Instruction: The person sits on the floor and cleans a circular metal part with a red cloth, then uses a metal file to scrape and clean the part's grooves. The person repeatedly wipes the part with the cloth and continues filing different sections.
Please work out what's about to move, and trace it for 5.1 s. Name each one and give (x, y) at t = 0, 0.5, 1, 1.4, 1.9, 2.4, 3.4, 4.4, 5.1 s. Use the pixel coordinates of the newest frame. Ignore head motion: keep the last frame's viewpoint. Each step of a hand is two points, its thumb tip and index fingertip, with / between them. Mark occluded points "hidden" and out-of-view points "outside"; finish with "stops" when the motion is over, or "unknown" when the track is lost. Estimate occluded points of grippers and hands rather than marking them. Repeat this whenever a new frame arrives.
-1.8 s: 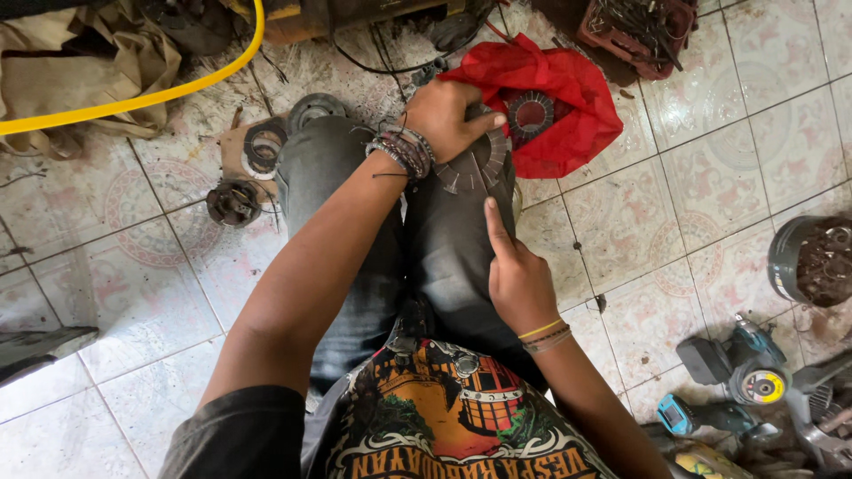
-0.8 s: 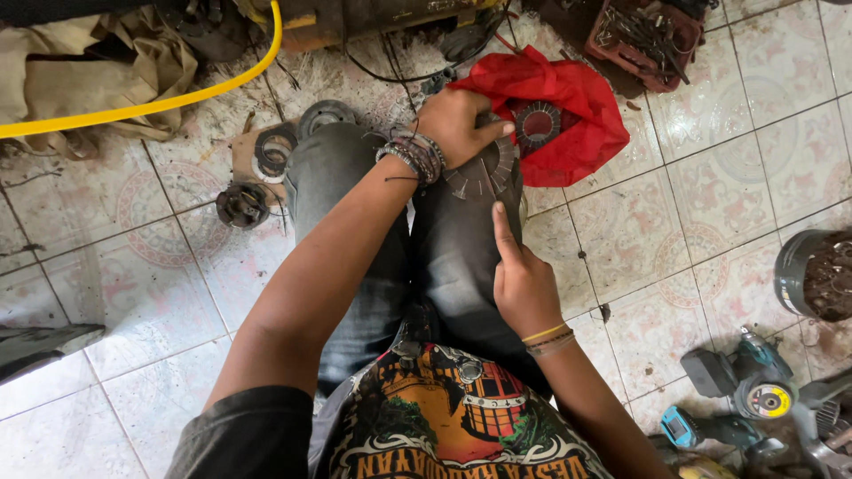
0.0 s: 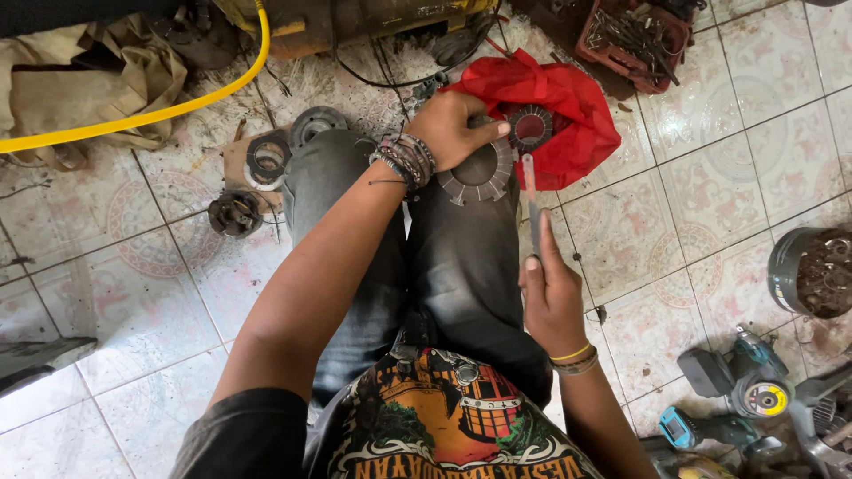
segmented ring-shaped clutch plate: (475, 168) (500, 160) (505, 160) (502, 162) (497, 160) stops
flat metal file: (532, 204) (527, 180) (523, 180) (517, 180) (514, 183) stops
left hand: (509, 125)/(464, 135) (539, 120)/(492, 129) (538, 113)/(495, 130) (536, 118)/(495, 128) (526, 121)/(498, 129) (523, 104)/(489, 131) (525, 106)/(497, 130) (520, 108)/(501, 123) (522, 107)/(502, 121)
right hand: (535, 261)/(546, 214) (536, 241)/(536, 190) (537, 252)/(532, 197) (531, 251)/(523, 195) (531, 252)/(520, 198) (525, 254)/(518, 194) (525, 256)/(516, 193) (525, 243)/(512, 187) (526, 248)/(513, 194)

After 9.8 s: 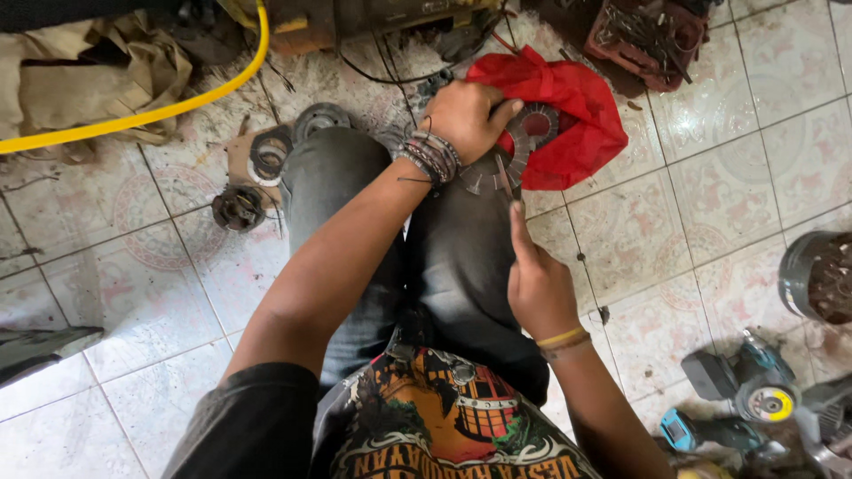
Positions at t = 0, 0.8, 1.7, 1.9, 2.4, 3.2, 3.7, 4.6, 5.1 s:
right hand: (524, 262)/(516, 208) (522, 260)/(513, 200) (525, 254)/(514, 195) (531, 277)/(519, 220) (523, 254)/(509, 194) (529, 266)/(514, 207) (520, 245)/(505, 184) (524, 253)/(508, 195) (524, 260)/(507, 200)

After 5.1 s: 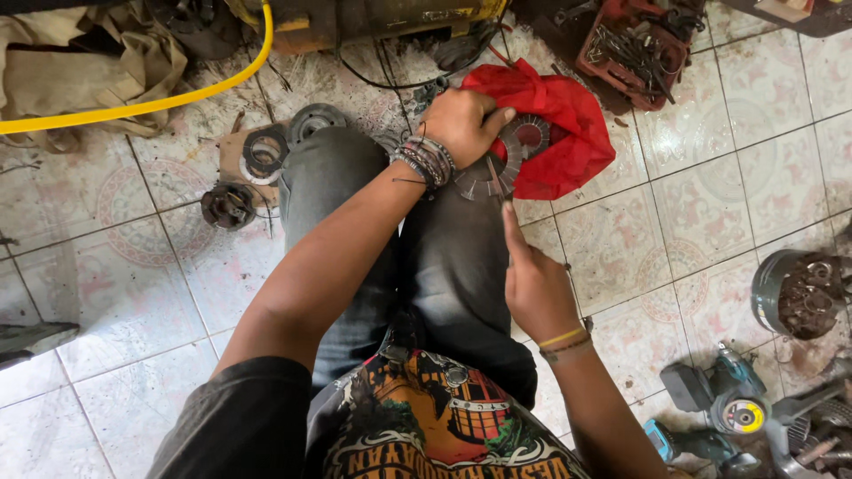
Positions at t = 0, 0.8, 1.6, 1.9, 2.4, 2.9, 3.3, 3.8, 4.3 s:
left hand: (510, 115)/(492, 125) (514, 110)/(482, 139) (510, 113)/(493, 125) stops
right hand: (518, 263)/(503, 204) (516, 266)/(505, 207) (517, 253)/(501, 197) (514, 253)/(499, 194) (524, 277)/(508, 221) (517, 252)/(500, 192) (521, 267)/(505, 208) (514, 261)/(500, 204) (519, 274)/(505, 215)

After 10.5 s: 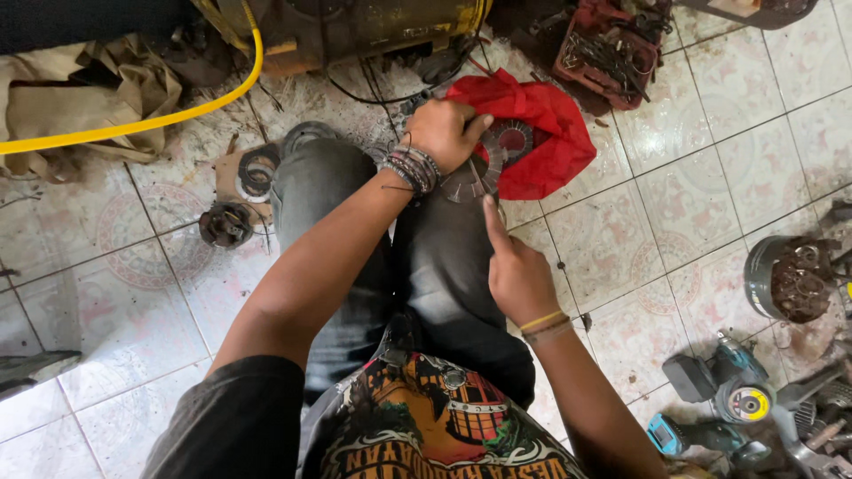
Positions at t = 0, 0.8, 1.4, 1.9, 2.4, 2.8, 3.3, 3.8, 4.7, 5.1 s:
flat metal file: (482, 186) (485, 201) (490, 201) (481, 181) (493, 203) (485, 185) (487, 195) (483, 185) (486, 197) (483, 187)
right hand: (500, 252)/(486, 197) (505, 268)/(491, 216) (516, 274)/(498, 218) (498, 242)/(483, 188) (515, 272)/(500, 214) (502, 252)/(489, 195) (508, 268)/(493, 212) (499, 251)/(485, 197) (509, 264)/(492, 213) (500, 249)/(486, 197)

